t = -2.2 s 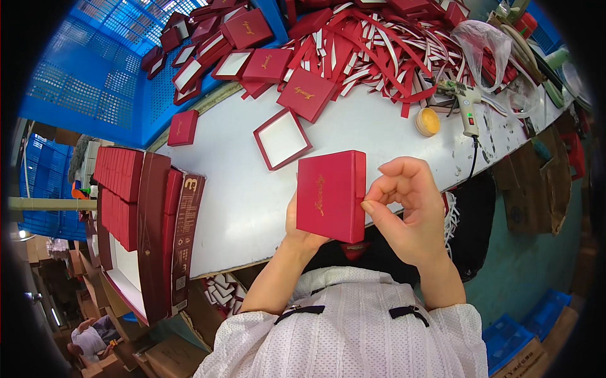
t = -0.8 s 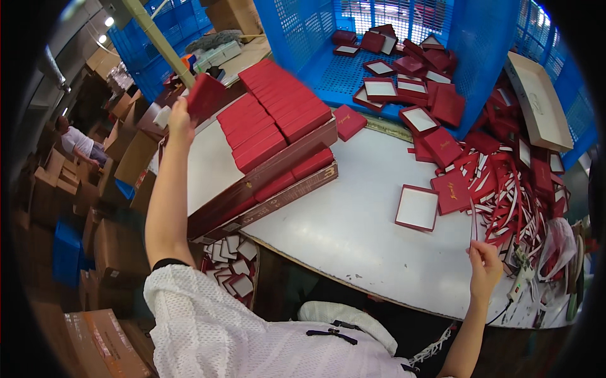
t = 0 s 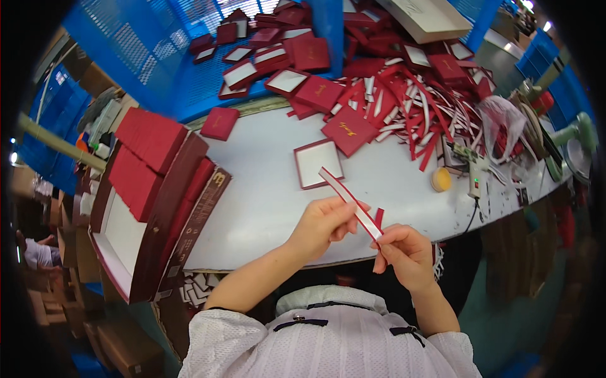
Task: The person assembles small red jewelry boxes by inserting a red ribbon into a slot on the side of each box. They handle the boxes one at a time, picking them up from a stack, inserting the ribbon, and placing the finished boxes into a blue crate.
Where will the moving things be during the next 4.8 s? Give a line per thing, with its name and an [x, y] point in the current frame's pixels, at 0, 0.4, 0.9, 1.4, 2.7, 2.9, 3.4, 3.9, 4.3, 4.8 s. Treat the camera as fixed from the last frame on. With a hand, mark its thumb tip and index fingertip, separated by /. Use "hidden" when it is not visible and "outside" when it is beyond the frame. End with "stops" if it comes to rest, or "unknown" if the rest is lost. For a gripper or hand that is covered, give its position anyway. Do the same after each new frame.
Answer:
red jewelry box lid: [318, 163] [318, 163] [318, 163] [318, 163] [347, 177] [364, 205] [360, 202] [368, 215] [368, 217] [356, 210]
red ribbon strip: [351, 203] [380, 233] [381, 235] [345, 251] [436, 209] [430, 204] [476, 221] [383, 243] [384, 248] [376, 236]
left hand: [352, 209]/[361, 208] [359, 215]/[361, 222] [377, 239]/[380, 241] [293, 239]/[301, 229] [314, 177]/[329, 173] [327, 195]/[351, 195] [337, 227]/[353, 200] [371, 245]/[382, 219] [370, 248]/[382, 228] [363, 223]/[367, 209]
right hand: [386, 245]/[381, 242] [409, 261]/[409, 256] [391, 247]/[393, 240] [463, 266]/[461, 262] [438, 228]/[424, 230] [416, 218]/[412, 218] [474, 238]/[458, 250] [395, 256]/[401, 267] [395, 261]/[401, 272] [390, 245]/[391, 251]

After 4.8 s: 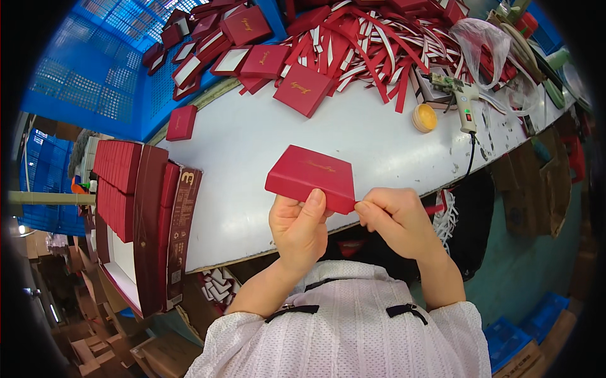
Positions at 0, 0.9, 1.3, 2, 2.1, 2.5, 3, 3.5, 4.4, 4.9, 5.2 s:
red jewelry box lid: [312, 177] [321, 166] [327, 166] [325, 165] [322, 165] [318, 174] [324, 183] [326, 188] [344, 199] [333, 195] [332, 199]
red ribbon strip: [339, 203] [336, 182] [344, 184] [354, 194] [351, 192] [344, 194] [349, 196] [351, 200] [372, 205] hidden hidden
left hand: [316, 192]/[317, 175] [302, 174]/[319, 158] [277, 162]/[300, 153] [305, 165]/[329, 161] [302, 167]/[326, 160] [277, 169]/[303, 162] [274, 177]/[297, 172] [272, 182]/[296, 177] [318, 176]/[352, 168] [293, 179]/[330, 167] [343, 201]/[328, 177]
right hand: [361, 209]/[367, 216] [372, 193]/[366, 170] [393, 183]/[387, 166] [370, 203]/[368, 187] [373, 201]/[372, 179] [381, 197]/[381, 186] [381, 190]/[375, 176] [381, 191]/[378, 174] [379, 211]/[393, 175] [358, 206]/[366, 177] [344, 187]/[339, 181]

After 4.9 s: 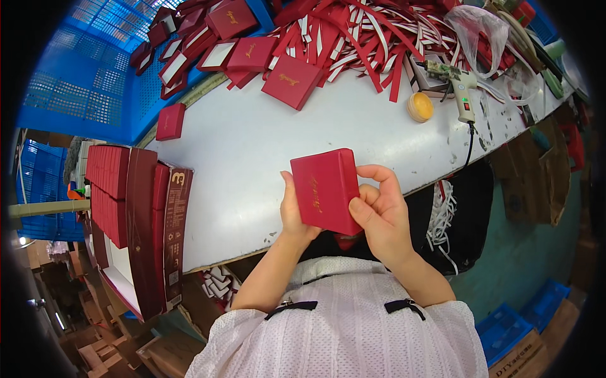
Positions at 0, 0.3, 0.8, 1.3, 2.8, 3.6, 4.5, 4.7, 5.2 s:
red jewelry box lid: [326, 191] [325, 194] [200, 237] [101, 192] hidden hidden hidden hidden hidden
red jewelry box lid: [170, 122] [170, 122] [170, 122] [170, 122] [170, 122] [170, 122] [304, 165] [348, 165] [324, 187]
red ribbon strip: hidden hidden hidden [317, 104] [328, 205] [438, 247] [368, 210] [442, 147] [350, 218]
left hand: [284, 174]/[322, 161] [337, 196]/[321, 171] [178, 252]/[182, 249] [94, 197]/[100, 194] [249, 218]/[258, 206] [268, 119]/[262, 95] [300, 163]/[315, 138] [314, 187]/[328, 160] [291, 185]/[319, 172]
right hand: [352, 202]/[360, 171] [337, 182]/[333, 175] [383, 86]/[376, 70] [378, 163]/[376, 157] [468, 192]/[465, 186] [523, 276]/[482, 289] [329, 218]/[348, 197] [389, 177]/[413, 172] [369, 240]/[384, 256]

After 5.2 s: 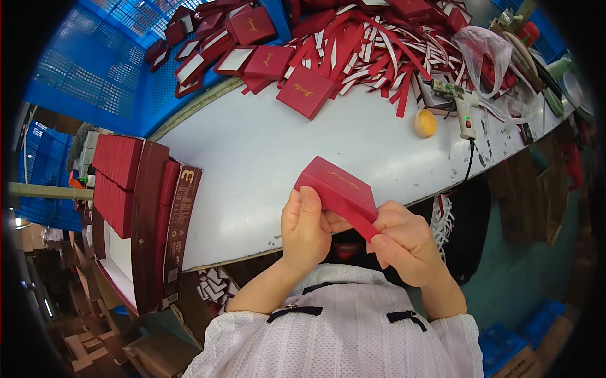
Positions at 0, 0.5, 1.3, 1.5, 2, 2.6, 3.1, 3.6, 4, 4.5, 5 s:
red jewelry box lid: [337, 189] [335, 194] [323, 184] [327, 189] [323, 172] [331, 175] [338, 180] [340, 184] [344, 203] [337, 194] [266, 227]
red ribbon strip: [358, 221] [357, 225] [350, 206] [348, 203] [346, 196] [338, 195] [350, 197] [381, 210] [364, 213] hidden hidden
left hand: [304, 188]/[330, 177] [315, 205]/[328, 188] [277, 184]/[291, 168] [278, 187]/[292, 175] [296, 173]/[313, 159] [297, 181]/[326, 166] [291, 171]/[317, 167] [305, 176]/[333, 168] [321, 180]/[352, 174] [325, 190]/[323, 166] [250, 236]/[250, 230]
right hand: [374, 242]/[387, 258] [378, 247]/[387, 260] [395, 202]/[385, 180] [390, 194]/[380, 178] [377, 203]/[372, 188] [378, 203]/[372, 188] [388, 188]/[386, 175] [398, 198]/[405, 176] [383, 201]/[407, 166] [347, 192]/[349, 206] [374, 85]/[367, 70]

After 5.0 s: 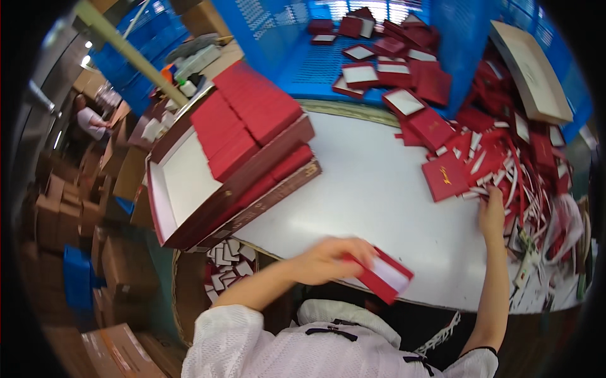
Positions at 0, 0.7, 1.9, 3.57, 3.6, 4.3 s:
red jewelry box lid: [380, 273] [205, 105] hidden hidden hidden hidden
red jewelry box lid: [445, 177] [445, 177] [445, 177] [463, 220] [461, 240] [459, 268]
red ribbon strip: hidden [443, 273] [454, 277] [501, 310] [496, 304] [478, 300]
left hand: [359, 270]/[359, 265] [196, 100]/[203, 104] [433, 308]/[427, 309] [434, 237]/[456, 188] [430, 254]/[463, 206] [429, 266]/[442, 256]
right hand: [484, 201]/[488, 187] [451, 269]/[447, 255] [438, 315]/[442, 313] [487, 330]/[490, 323] [481, 318]/[487, 310] [478, 309]/[473, 311]

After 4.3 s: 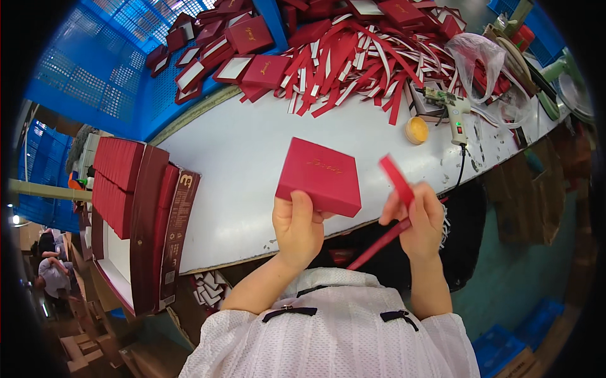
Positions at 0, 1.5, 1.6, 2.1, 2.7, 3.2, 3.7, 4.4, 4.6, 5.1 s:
red jewelry box lid: [319, 175] [322, 174] [326, 178] [321, 167] [333, 177] [331, 180] [330, 181] [328, 182] [328, 185] [336, 201]
red ribbon strip: [401, 189] [350, 197] [345, 196] [344, 195] [337, 195] [340, 199] [343, 203] [384, 191] [379, 208] [361, 206]
left hand: [295, 194]/[309, 175] [277, 177]/[294, 162] [271, 179]/[288, 168] [298, 179]/[315, 164] [282, 174]/[317, 160] [280, 174]/[305, 167] [277, 179]/[304, 171] [276, 180]/[300, 172] [288, 177]/[315, 169] [307, 181]/[338, 171]
right hand: [408, 198]/[405, 204] [388, 192]/[386, 180] [386, 188]/[383, 176] [367, 204]/[365, 189] [378, 198]/[374, 184] [380, 191]/[379, 178] [380, 193]/[377, 181] [390, 192]/[396, 164] [397, 201]/[404, 174] [377, 187]/[410, 153]

